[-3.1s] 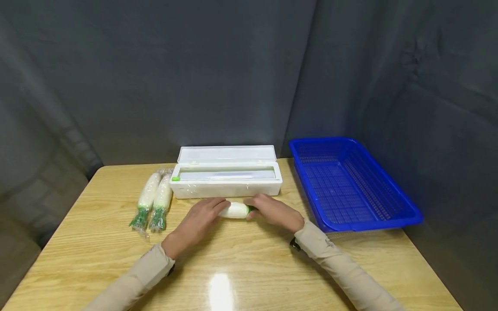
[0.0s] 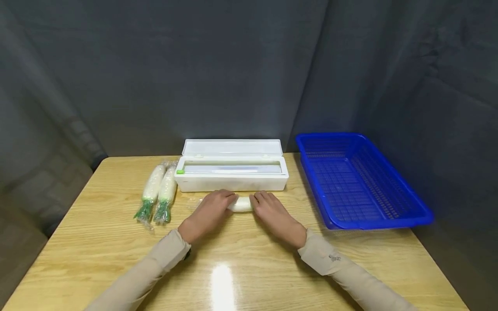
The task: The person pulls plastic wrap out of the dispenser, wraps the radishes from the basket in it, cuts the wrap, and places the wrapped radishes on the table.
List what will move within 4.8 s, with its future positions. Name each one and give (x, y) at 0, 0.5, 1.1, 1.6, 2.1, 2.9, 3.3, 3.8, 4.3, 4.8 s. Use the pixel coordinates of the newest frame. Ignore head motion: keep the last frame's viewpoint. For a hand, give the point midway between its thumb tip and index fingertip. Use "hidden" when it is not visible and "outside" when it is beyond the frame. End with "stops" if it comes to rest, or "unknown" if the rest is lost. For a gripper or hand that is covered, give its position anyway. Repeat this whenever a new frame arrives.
left hand: (237, 206) (208, 204) (210, 197) (212, 197) (215, 198) (215, 202) (212, 205) (235, 206) (240, 209) (230, 205)
right hand: (259, 203) (260, 202) (260, 202) (258, 204) (258, 204) (262, 210) (261, 210) (260, 209) (273, 182) (278, 179)

